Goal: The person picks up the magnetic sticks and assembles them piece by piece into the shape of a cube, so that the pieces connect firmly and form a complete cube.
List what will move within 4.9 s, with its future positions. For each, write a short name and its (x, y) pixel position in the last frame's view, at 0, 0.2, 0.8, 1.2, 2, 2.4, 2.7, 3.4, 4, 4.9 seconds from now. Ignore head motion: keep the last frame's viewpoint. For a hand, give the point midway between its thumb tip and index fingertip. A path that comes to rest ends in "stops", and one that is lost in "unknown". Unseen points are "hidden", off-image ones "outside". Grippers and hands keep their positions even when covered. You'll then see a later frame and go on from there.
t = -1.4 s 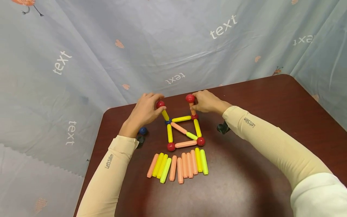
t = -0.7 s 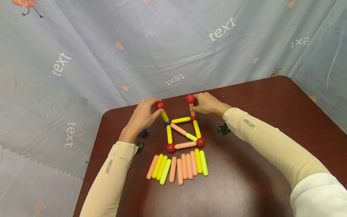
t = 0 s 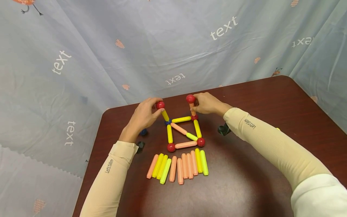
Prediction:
long lime-green magnetic stick: (204, 163) (204, 163) (204, 163) (204, 163) (207, 165) (205, 165) (199, 144) (173, 103) stops
right hand: (185, 109) (185, 110) (217, 105) (213, 137) (198, 164) (198, 163) (192, 143) (166, 106) (166, 105) (170, 104)

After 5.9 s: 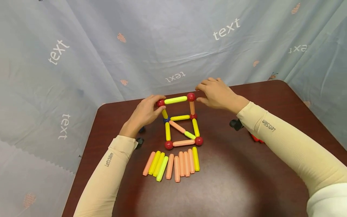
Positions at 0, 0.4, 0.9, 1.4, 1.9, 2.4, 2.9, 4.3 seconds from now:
long yellow magnetic stick: (196, 159) (196, 159) (196, 159) (198, 163) (199, 164) (197, 161) (180, 122) (172, 109)
right hand: (189, 97) (192, 113) (189, 154) (188, 160) (189, 161) (189, 158) (173, 124) (164, 110)

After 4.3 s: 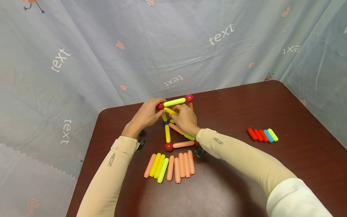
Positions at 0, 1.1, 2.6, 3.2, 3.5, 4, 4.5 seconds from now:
short red magnetic stick: (252, 134) (252, 134) (252, 134) (251, 133) (237, 128) (192, 118) (176, 113)
right hand: (164, 112) (182, 103) (237, 128) (237, 130) (226, 128) (187, 122) (172, 116)

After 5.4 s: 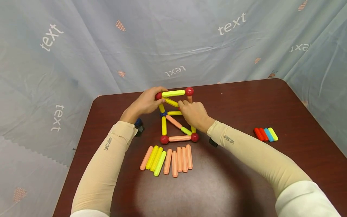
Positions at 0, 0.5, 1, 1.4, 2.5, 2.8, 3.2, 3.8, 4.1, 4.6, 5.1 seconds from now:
left hand: (160, 96) (161, 97) (162, 97) (162, 97) (162, 97) (160, 96) (158, 97) (155, 97) (141, 107) (131, 128) (144, 145)
right hand: (175, 108) (176, 107) (176, 109) (176, 111) (182, 96) (180, 95) (180, 96) (176, 98) stops

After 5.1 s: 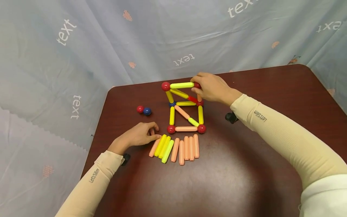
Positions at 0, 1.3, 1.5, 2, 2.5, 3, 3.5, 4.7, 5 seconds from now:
long peach magnetic stick: (155, 146) (165, 118) (168, 120) stops
blue magnetic ball: (147, 112) (147, 112) (147, 112) (147, 112) (147, 112) (147, 112) (147, 112) (159, 107) (161, 110)
left hand: (152, 134) (156, 111) (160, 113) (161, 116) (162, 118) (161, 119) (132, 105) (154, 108) (156, 112)

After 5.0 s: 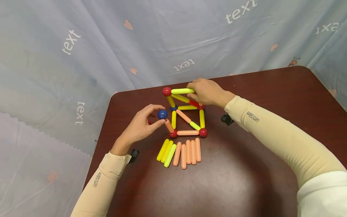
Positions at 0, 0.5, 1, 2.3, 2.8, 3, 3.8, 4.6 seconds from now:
red magnetic ball: (149, 122) (149, 122) (158, 129) stops
long yellow magnetic stick: (163, 149) (163, 149) (163, 149) (163, 149) (163, 149) (162, 150) (149, 109) (164, 105)
left hand: (158, 116) (157, 120) (153, 128) (152, 132) (158, 142) (158, 142) (146, 104) (160, 101)
right hand: (181, 95) (180, 95) (181, 95) (177, 94) stops

